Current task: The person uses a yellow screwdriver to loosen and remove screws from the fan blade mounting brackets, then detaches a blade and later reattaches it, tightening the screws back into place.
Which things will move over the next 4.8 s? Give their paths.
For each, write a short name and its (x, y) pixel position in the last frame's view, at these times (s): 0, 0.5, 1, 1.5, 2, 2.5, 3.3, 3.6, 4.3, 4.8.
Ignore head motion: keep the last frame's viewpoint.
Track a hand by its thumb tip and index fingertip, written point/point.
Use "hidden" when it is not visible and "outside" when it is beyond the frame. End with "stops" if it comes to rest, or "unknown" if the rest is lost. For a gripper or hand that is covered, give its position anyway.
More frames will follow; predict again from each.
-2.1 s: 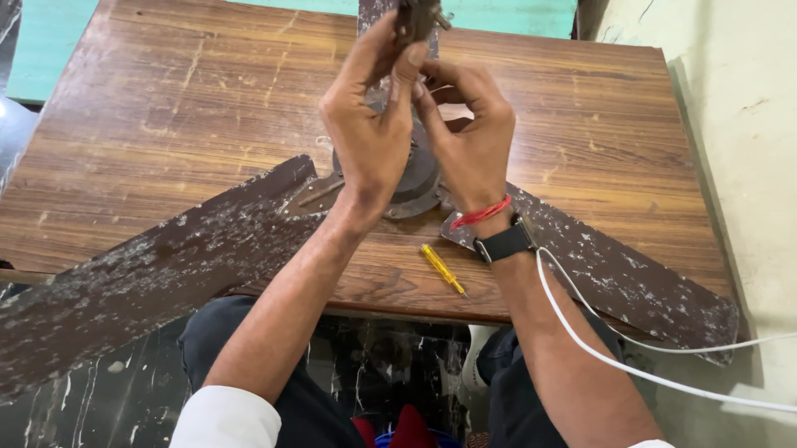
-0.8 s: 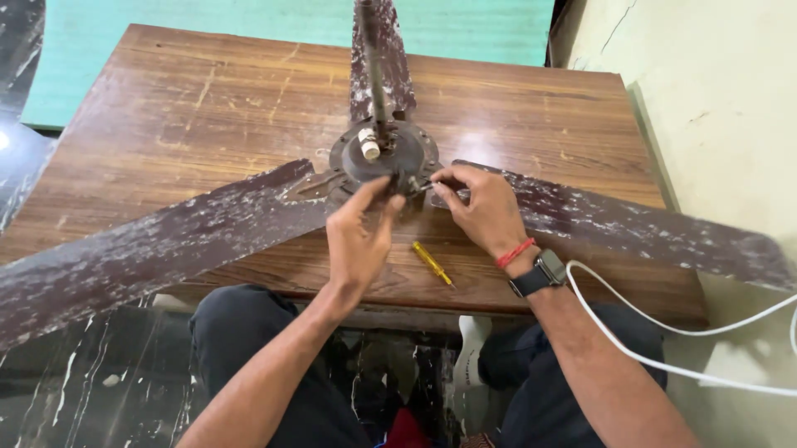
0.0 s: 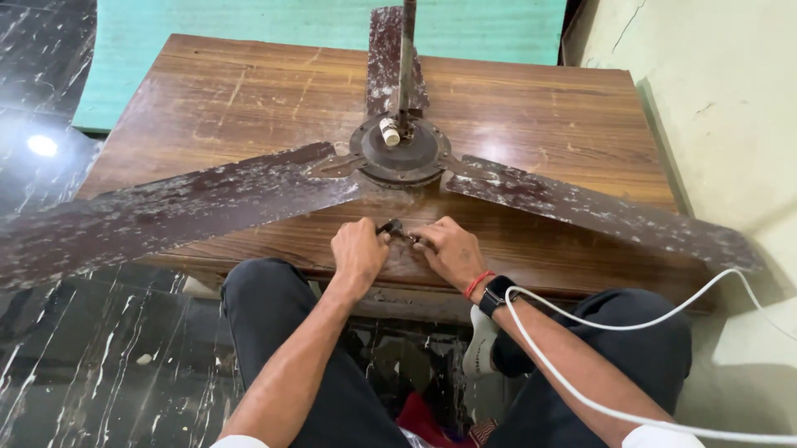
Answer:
yellow screwdriver: (432, 238) (437, 234) (448, 220) (477, 206) (474, 214) (471, 206) (482, 225) (484, 220) (483, 210) (487, 209)
brown three-blade ceiling fan: (400, 149) (400, 149) (400, 149) (391, 152) (383, 156) (391, 157) (393, 155) (390, 156) (383, 149) (379, 148)
left hand: (386, 234)/(372, 238) (391, 241)/(374, 235) (381, 202)/(365, 201) (349, 198)/(354, 202) (345, 197)/(354, 206) (331, 198)/(324, 214) (327, 204)/(317, 202) (332, 208)/(320, 205) (331, 213)/(320, 216) (330, 207)/(320, 207)
right hand: (420, 245)/(411, 231) (433, 241)/(433, 221) (443, 222)/(443, 186) (471, 206)/(480, 175) (466, 221)/(471, 206) (468, 211)/(470, 200) (481, 218)/(470, 207) (481, 211)/(472, 194) (486, 197)/(469, 183) (486, 193)/(472, 180)

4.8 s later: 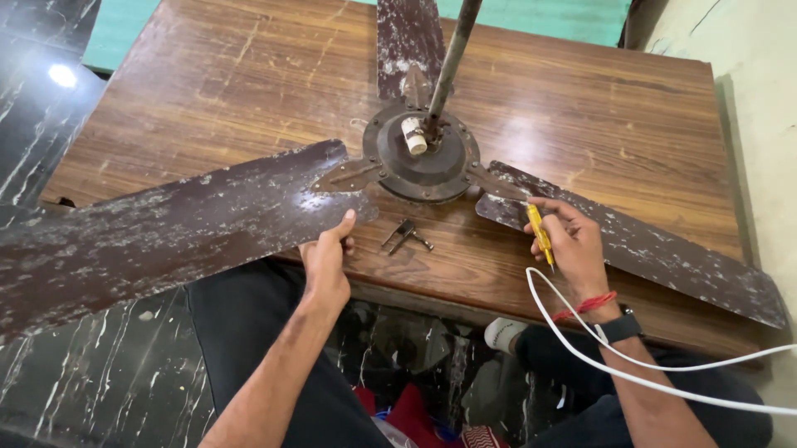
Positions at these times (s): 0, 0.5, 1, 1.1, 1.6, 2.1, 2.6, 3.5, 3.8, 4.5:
yellow screwdriver: (540, 234) (536, 231) (539, 218) (538, 215) (527, 212) (519, 166) (500, 133) (495, 134) stops
left hand: (352, 216)/(340, 213) (360, 214)/(356, 216) (394, 221)/(399, 218) (411, 224)/(417, 219) (487, 225)/(477, 186) (490, 219)/(484, 195) stops
right hand: (546, 220)/(529, 200) (544, 219)/(532, 200) (549, 207)/(547, 191) (547, 206)/(550, 191) (535, 202)/(549, 189) (521, 161)/(533, 136) (495, 133)/(504, 104) (490, 134)/(497, 107) (488, 133)/(491, 110) (491, 136)/(488, 115)

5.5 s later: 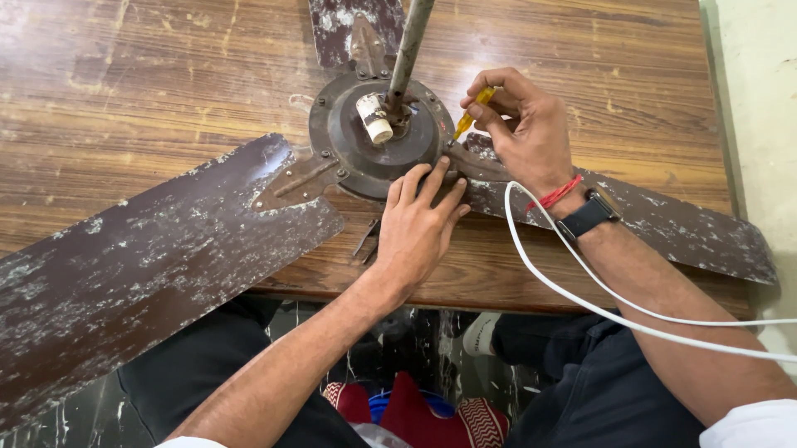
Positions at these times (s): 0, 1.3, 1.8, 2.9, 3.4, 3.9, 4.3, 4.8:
right hand: (475, 107)/(472, 91) (466, 106)/(464, 86) (463, 111)/(454, 95) (468, 105)/(467, 80) (469, 106)/(466, 81) (464, 103)/(460, 81) (469, 101)/(464, 81) (470, 99)/(476, 71)

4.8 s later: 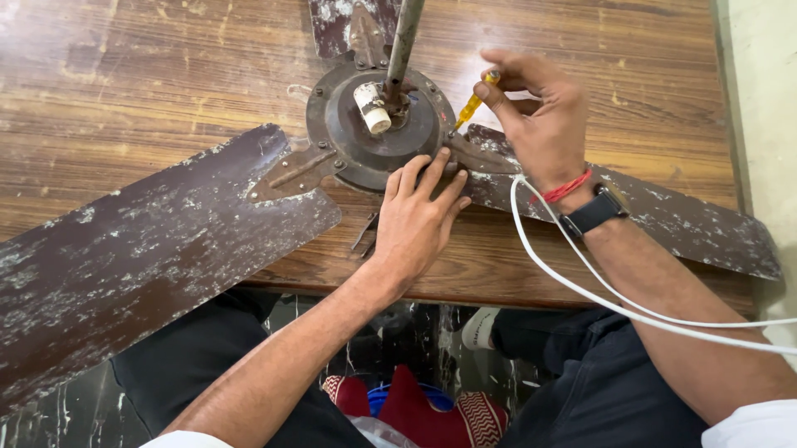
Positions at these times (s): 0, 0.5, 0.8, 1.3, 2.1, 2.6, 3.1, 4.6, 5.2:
right hand: (477, 91)/(484, 61) (484, 84)/(490, 73) (489, 82)/(493, 66) stops

